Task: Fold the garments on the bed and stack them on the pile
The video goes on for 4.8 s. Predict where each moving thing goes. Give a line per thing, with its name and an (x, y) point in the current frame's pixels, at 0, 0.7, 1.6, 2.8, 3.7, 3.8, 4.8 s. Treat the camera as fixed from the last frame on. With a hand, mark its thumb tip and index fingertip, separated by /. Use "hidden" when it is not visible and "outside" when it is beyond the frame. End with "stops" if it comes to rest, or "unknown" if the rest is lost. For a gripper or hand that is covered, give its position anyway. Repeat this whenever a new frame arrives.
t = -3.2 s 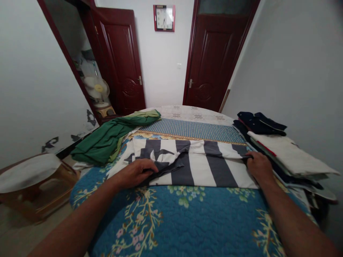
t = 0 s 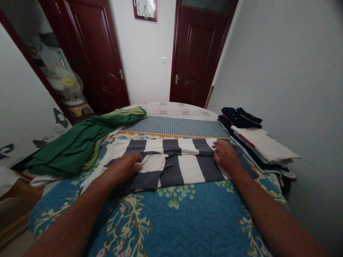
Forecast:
left hand: (142, 168)/(142, 163) (143, 152)/(144, 150) (157, 159)/(157, 157) unknown
right hand: (217, 151)/(212, 149) (194, 153)/(191, 152) (190, 157)/(189, 157) (215, 144)/(216, 139) (219, 139)/(221, 134) (208, 141)/(208, 134) (219, 144)/(221, 143)

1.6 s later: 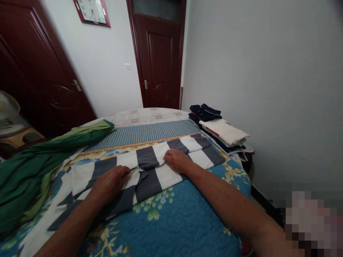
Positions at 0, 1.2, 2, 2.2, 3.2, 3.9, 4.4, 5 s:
grey and white striped shirt: (146, 173) (147, 172) (153, 173) (152, 172) (153, 171) (144, 179) stops
right hand: (166, 161)/(165, 161) (188, 142)/(189, 137) (191, 137)/(192, 131) (181, 141)/(180, 134) (191, 141)/(194, 139) (133, 195)/(128, 197) (140, 192)/(133, 191) (156, 192)/(148, 193)

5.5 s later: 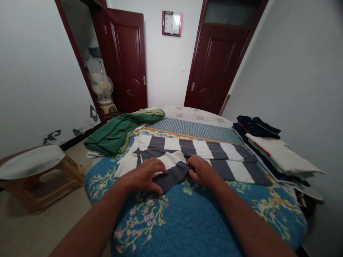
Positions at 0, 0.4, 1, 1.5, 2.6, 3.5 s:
right hand: (191, 170)/(187, 168) (184, 177)/(179, 174) (191, 159)/(189, 156) (194, 155)/(193, 155) (233, 152)/(233, 151) (198, 151)/(203, 143)

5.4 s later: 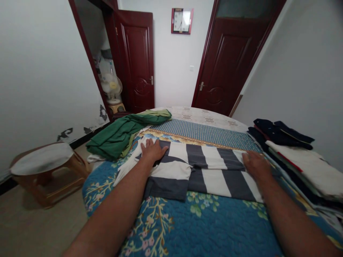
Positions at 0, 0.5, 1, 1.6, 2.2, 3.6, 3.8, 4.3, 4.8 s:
left hand: (168, 146)/(158, 141) (165, 144)/(155, 139) (163, 143)/(154, 139) (155, 152)/(154, 144) (150, 168)/(154, 167) (150, 160)/(151, 165) (155, 153)/(154, 156) (153, 154)/(155, 149) (151, 156)/(152, 152)
right hand: (246, 155)/(246, 153) (204, 156)/(203, 149) (238, 152)/(242, 150) (248, 156)/(250, 155) (185, 201)/(178, 194) (196, 166)/(191, 165) (195, 160)/(193, 154) (197, 154)/(196, 147) (195, 159)/(194, 154)

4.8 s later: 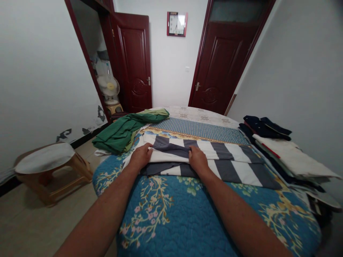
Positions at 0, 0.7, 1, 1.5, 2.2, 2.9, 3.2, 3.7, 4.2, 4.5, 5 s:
left hand: (151, 149)/(152, 146) (157, 140)/(158, 139) (164, 141)/(166, 139) (173, 154)/(172, 144) (174, 153)/(175, 145) (160, 158)/(160, 150) (154, 159)/(158, 153) (158, 158)/(158, 151) (183, 153)/(179, 143) (186, 155)/(181, 145) (187, 155)/(181, 145)
right hand: (190, 152)/(189, 148) (190, 152)/(190, 146) (191, 151)/(190, 144) (176, 158)/(178, 147) (177, 156)/(181, 145) (187, 158)/(190, 147) (189, 158)/(191, 147) (190, 158)/(192, 147) (210, 157)/(213, 150) (237, 159)/(242, 155) (255, 157)/(261, 162)

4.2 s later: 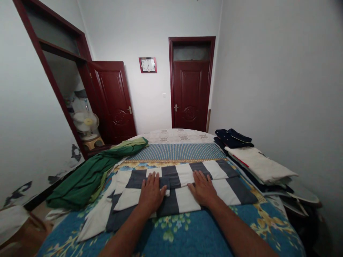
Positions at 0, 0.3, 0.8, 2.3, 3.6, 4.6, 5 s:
grey and white striped shirt: (169, 188) (169, 189) (172, 188) (171, 187) (155, 191) (154, 192) (152, 192)
right hand: (190, 184)/(194, 173) (217, 178)/(222, 171) (232, 172)/(239, 175) (230, 169)/(231, 174) (195, 174)/(195, 173) (194, 176)/(188, 169) (181, 186)/(185, 174)

